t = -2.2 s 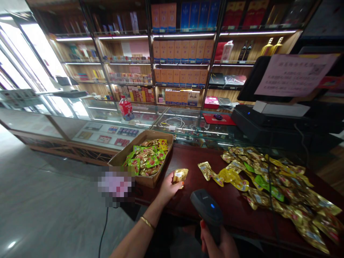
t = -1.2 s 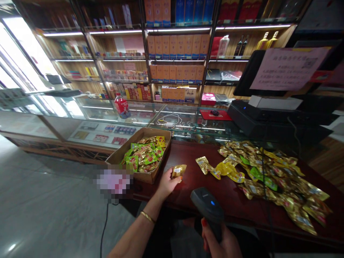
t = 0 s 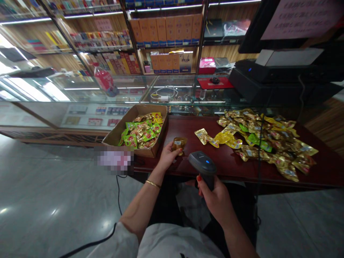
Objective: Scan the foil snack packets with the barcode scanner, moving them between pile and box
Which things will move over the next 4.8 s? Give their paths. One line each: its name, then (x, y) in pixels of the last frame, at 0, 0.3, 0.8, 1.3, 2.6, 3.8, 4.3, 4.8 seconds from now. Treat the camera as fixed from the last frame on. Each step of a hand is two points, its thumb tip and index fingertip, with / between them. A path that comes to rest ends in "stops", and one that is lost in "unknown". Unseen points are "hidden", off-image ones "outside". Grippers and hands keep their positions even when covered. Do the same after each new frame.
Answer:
handheld barcode scanner: (203, 166) (199, 163) (193, 159) (196, 158) (201, 172) (217, 178) (206, 170) (208, 173)
gold foil snack packet: (203, 136) (203, 136) (203, 136) (203, 136) (203, 136) (204, 137) (182, 148) (182, 149)
left hand: (183, 149)/(181, 143) (182, 149)/(181, 142) (180, 147)/(179, 140) (182, 149)/(183, 144) (182, 142)/(180, 141) (201, 138)/(204, 136) (183, 142)/(182, 138) (184, 141)/(184, 139)
right hand: (198, 176)/(199, 182) (194, 173)/(194, 178) (188, 169)/(188, 175) (191, 166)/(192, 176) (199, 181)/(197, 182) (217, 189)/(208, 184) (204, 180)/(203, 188) (205, 182)/(204, 192)

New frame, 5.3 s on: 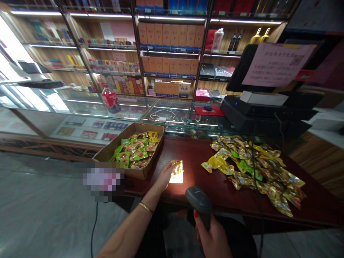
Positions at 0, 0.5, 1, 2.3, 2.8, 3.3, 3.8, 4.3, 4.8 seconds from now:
handheld barcode scanner: (199, 201) (201, 204) (204, 208) hidden (190, 192) (194, 192) (191, 191) (192, 193) (192, 194)
left hand: (178, 164)/(179, 162) (178, 165)/(179, 163) (178, 165)/(179, 163) (178, 166)/(180, 164) (179, 165)/(181, 164) (177, 163)/(178, 164) (182, 169)/(179, 165) (179, 165)/(177, 164) (182, 171)/(178, 163)
right hand: (196, 213)/(196, 227) (198, 215)/(197, 231) (201, 222)/(197, 227) unknown

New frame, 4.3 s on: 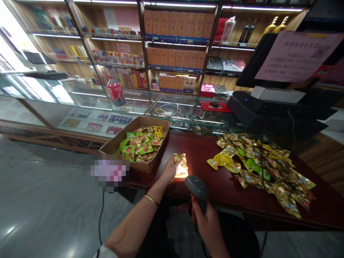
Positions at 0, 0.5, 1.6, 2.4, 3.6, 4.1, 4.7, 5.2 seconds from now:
handheld barcode scanner: (197, 188) (198, 189) (199, 193) (197, 189) (203, 195) (200, 191) (209, 182) (224, 193)
gold foil snack packet: (181, 166) (181, 166) (182, 169) (181, 169) (181, 167) (182, 167) (165, 136) hidden
left hand: (185, 160)/(182, 159) (187, 167)/(183, 158) (184, 161)/(185, 160) (183, 160)/(186, 159) (183, 160)/(184, 157) (183, 160)/(182, 158) (168, 141)/(167, 134) (219, 158)/(215, 151)
right hand: (193, 198)/(191, 206) (195, 199)/(194, 208) (195, 203)/(194, 214) (194, 198)/(193, 207) (200, 209)/(197, 217) (197, 200)/(195, 210) (210, 190)/(205, 199) (223, 202)/(218, 212)

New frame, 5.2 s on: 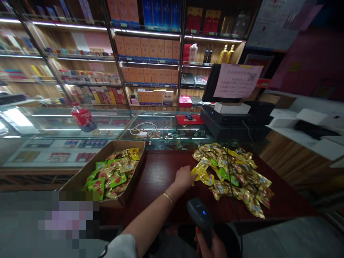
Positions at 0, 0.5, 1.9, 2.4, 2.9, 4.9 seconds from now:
handheld barcode scanner: (200, 214) (190, 216) hidden hidden (184, 217) hidden
yellow foil snack packet: (197, 173) (166, 185) hidden hidden hidden hidden
yellow foil snack packet: (207, 178) (207, 178) (207, 178) (182, 186) (158, 193) hidden
gold foil snack packet: (204, 164) (204, 164) (204, 164) (204, 164) (204, 164) (194, 172)
left hand: (195, 175)/(191, 168) (170, 178)/(168, 180) (198, 179)/(205, 171) (185, 188)/(182, 175) (156, 198)/(159, 184) (193, 178)/(194, 169)
right hand: (198, 227)/(196, 237) (186, 231)/(185, 239) unknown

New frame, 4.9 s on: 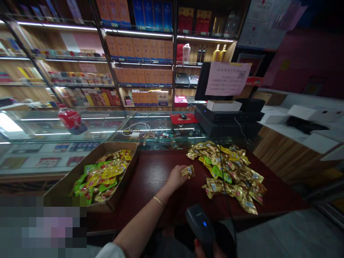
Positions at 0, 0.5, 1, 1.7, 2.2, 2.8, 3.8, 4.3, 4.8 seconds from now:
handheld barcode scanner: hidden (168, 226) (173, 228) (181, 225) (187, 222) (172, 219) hidden hidden (175, 211)
gold foil snack packet: (188, 172) (146, 203) (135, 177) hidden hidden hidden hidden hidden hidden
gold foil snack packet: hidden hidden hidden (218, 185) (167, 180) (157, 189) hidden hidden hidden
gold foil snack packet: hidden hidden hidden hidden (196, 187) (196, 187) (196, 187) (176, 187) (152, 187)
left hand: (186, 178)/(187, 169) (140, 208)/(145, 199) (131, 183)/(135, 171) (219, 189)/(217, 179) (165, 181)/(165, 177) (152, 183)/(155, 184) (193, 178)/(185, 171) (177, 194)/(177, 188) (156, 193)/(156, 186)

